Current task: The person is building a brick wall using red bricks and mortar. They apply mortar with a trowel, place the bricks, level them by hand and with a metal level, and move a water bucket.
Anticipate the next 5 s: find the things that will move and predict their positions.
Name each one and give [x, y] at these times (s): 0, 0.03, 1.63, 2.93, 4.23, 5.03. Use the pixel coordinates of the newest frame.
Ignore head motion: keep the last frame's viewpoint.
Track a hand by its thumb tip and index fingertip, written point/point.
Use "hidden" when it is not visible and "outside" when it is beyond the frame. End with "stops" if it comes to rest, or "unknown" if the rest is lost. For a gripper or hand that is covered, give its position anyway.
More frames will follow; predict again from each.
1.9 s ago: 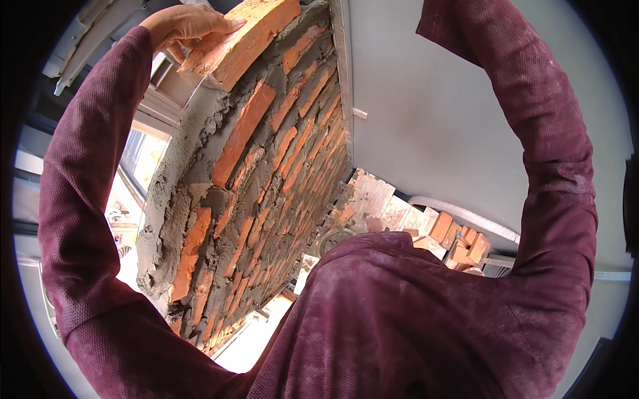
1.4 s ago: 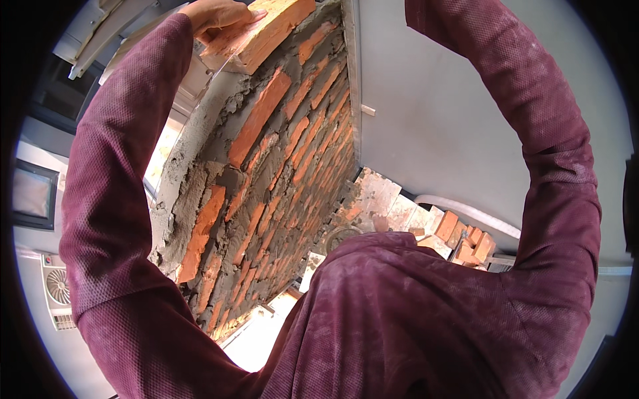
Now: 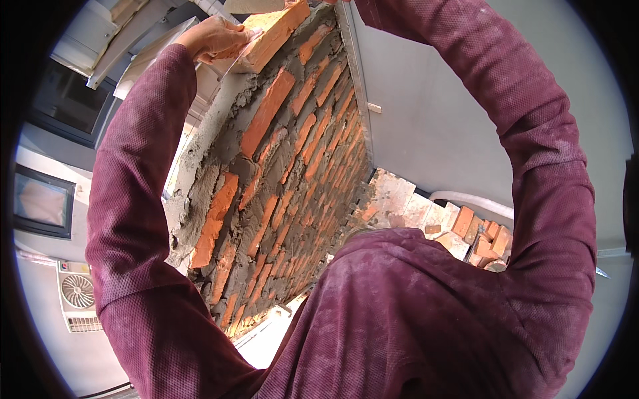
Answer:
metal trowel with wooden handle: hidden hidden outside outside [331, 58] [311, 120]
orange brick with pale spot: [270, 35] [266, 37] [274, 31] [267, 34] [257, 42] [261, 36]
left hand: [249, 34]/[244, 29] [247, 36]/[243, 30] [271, 39]/[267, 36] [271, 38]/[251, 49] [255, 37]/[266, 17] [250, 31]/[260, 27]
right hand: outside [282, 2]/[283, 1] outside outside [309, 97]/[328, 80] [321, 147]/[305, 137]

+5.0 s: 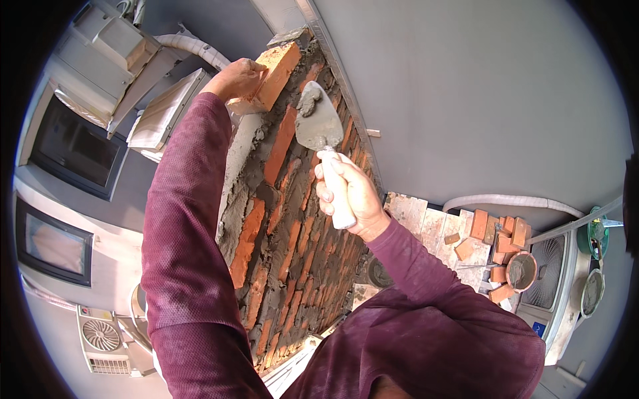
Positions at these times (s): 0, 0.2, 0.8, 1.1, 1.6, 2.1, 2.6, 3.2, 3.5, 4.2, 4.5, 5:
metal trowel with wooden handle: [323, 140] [398, 117] [315, 133] [289, 148] [323, 83] [296, 136] [346, 149] [270, 32] [241, 68] [395, 129] [434, 220] [400, 260]
orange brick with pale spot: [268, 78] [265, 81] [268, 79] [269, 78] [272, 74] [277, 75] [269, 79] [256, 74] [251, 84] [258, 92] stops
left hand: [258, 74]/[265, 70] [258, 74]/[263, 72] [275, 55]/[267, 69] [272, 46]/[269, 67] [279, 37]/[270, 53] [281, 30]/[276, 56] [280, 52]/[266, 58] [304, 62]/[287, 44] [295, 63]/[281, 47] [423, 319]/[418, 316] [439, 349]/[437, 336] [474, 331]/[458, 328]
right hand: [335, 160]/[320, 155] [362, 151]/[372, 131] [337, 143]/[314, 150] [309, 159]/[289, 176] [340, 87]/[326, 100] [316, 143]/[300, 161] [364, 175]/[365, 177] [267, 22]/[261, 23] [251, 42]/[248, 45] [447, 136]/[432, 126] [448, 234]/[446, 229] [419, 258]/[411, 253]

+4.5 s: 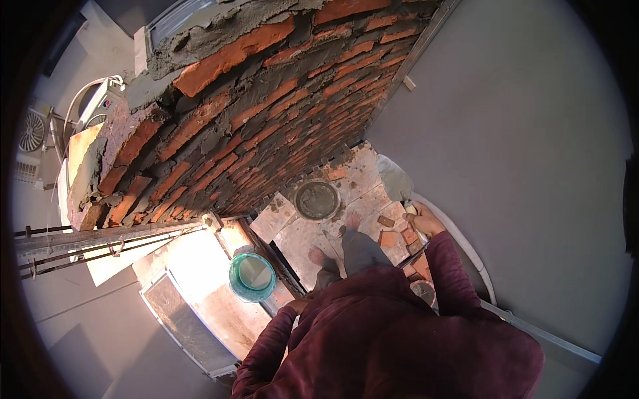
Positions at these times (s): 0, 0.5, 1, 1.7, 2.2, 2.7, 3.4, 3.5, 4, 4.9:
metal trowel with wooden handle: [401, 192] [336, 202] [325, 208] [318, 208] [325, 211] [412, 156] hidden outside [372, 14] outside
left hand: [319, 309]/[323, 295] [355, 315]/[342, 302] [364, 308]/[356, 302] [359, 308]/[351, 302] [354, 305]/[346, 297] [338, 272]/[326, 263] [311, 278]/[302, 277] [307, 280]/[301, 278] [270, 252]/[270, 257] [282, 259]/[279, 256]
right hand: [404, 213]/[405, 208] [353, 214]/[349, 204] [336, 212]/[331, 203] [319, 223]/[322, 221] [336, 229]/[332, 220] [460, 184]/[436, 168] outside outside [408, 45]/[420, 45] outside/[458, 13]

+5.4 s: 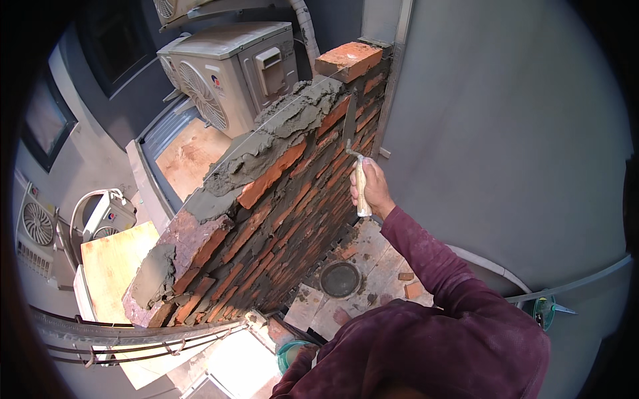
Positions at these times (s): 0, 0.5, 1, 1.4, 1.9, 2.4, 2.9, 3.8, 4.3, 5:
metal trowel with wooden handle: [350, 142] [304, 230] [396, 273] [396, 322] [401, 323] [404, 320] [439, 307] [483, 177] [443, 187] [410, 196]
red-orange brick: [432, 274] [432, 274] [432, 274] [432, 274] [434, 270] [435, 268] [424, 288] [457, 217] [346, 28] [281, 85]
left hand: [318, 345]/[318, 346] [314, 350]/[313, 350] [325, 345]/[322, 347] [409, 283]/[409, 273] [431, 286]/[433, 267] [429, 282]/[430, 262] [411, 277]/[416, 289] [458, 237]/[444, 188] [370, 51]/outside [301, 99]/[265, 67]
right hand: [365, 160]/[355, 169] [330, 250]/[328, 247] [395, 292]/[397, 291] [389, 332]/[389, 332] [400, 328]/[398, 330] [402, 324]/[399, 327] [429, 312]/[430, 316] [470, 216]/[466, 199] [440, 203]/[438, 206] [413, 208]/[413, 205]

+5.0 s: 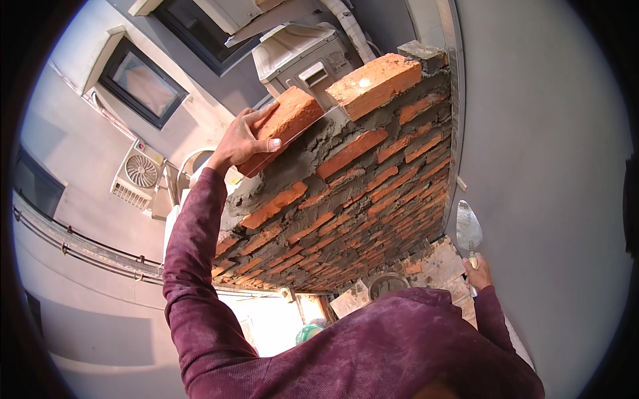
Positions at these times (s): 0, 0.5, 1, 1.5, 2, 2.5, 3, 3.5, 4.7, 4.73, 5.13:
metal trowel with wooden handle: [470, 244] [459, 254] [447, 248] [443, 248] [435, 236] [433, 149] [272, 58] [293, 80] [264, 68] [265, 66] [282, 93]
red-orange brick: [280, 128] [291, 133] [298, 134] [296, 135] [298, 135] [299, 137] [301, 135] [302, 138] [280, 142] [282, 140] [288, 143]
left hand: [283, 150]/[274, 105] [290, 155]/[288, 111] [296, 155]/[294, 111] [297, 151]/[297, 112] [292, 126]/[297, 117] [281, 136]/[292, 117] [280, 138]/[293, 115] [283, 137]/[298, 116] [265, 160]/[283, 125] [266, 160]/[284, 125] [271, 168]/[289, 119]
right hand: [464, 261]/[471, 255] [454, 272]/[458, 272] [445, 267]/[450, 264] [442, 266]/[447, 265] [436, 256]/[443, 257] [442, 216]/[446, 189] [309, 76]/[320, 59] [308, 99]/[326, 82] [266, 91]/[287, 58] [271, 90]/[290, 58] [277, 107]/[296, 84]

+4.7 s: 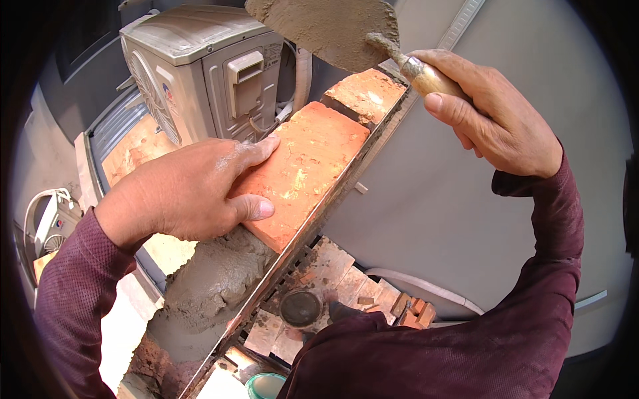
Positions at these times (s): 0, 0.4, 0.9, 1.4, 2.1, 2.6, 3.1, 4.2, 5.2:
metal trowel with wooden handle: [354, 33] [420, 107] [416, 112] [415, 83] [379, 84] [370, 76] [315, 123] [312, 121] [335, 218]
red-orange brick: [300, 173] [293, 175] [301, 169] [295, 169] [301, 171] [289, 174] [290, 187] [294, 184] [292, 173]
left hand: [269, 214]/[262, 143] [299, 228]/[258, 131] [280, 219]/[266, 125] [279, 228]/[259, 134] [276, 223]/[264, 126] [251, 219]/[216, 159] [262, 216]/[225, 152] [269, 205]/[235, 147] [247, 204]/[256, 147]
right hand: [429, 99]/[411, 54] [440, 133]/[423, 99] [457, 136]/[437, 115] [434, 142]/[431, 126] [408, 129]/[399, 115] [415, 130]/[399, 112] [387, 150]/[375, 127] [371, 173]/[370, 146] [354, 249]/[334, 258]

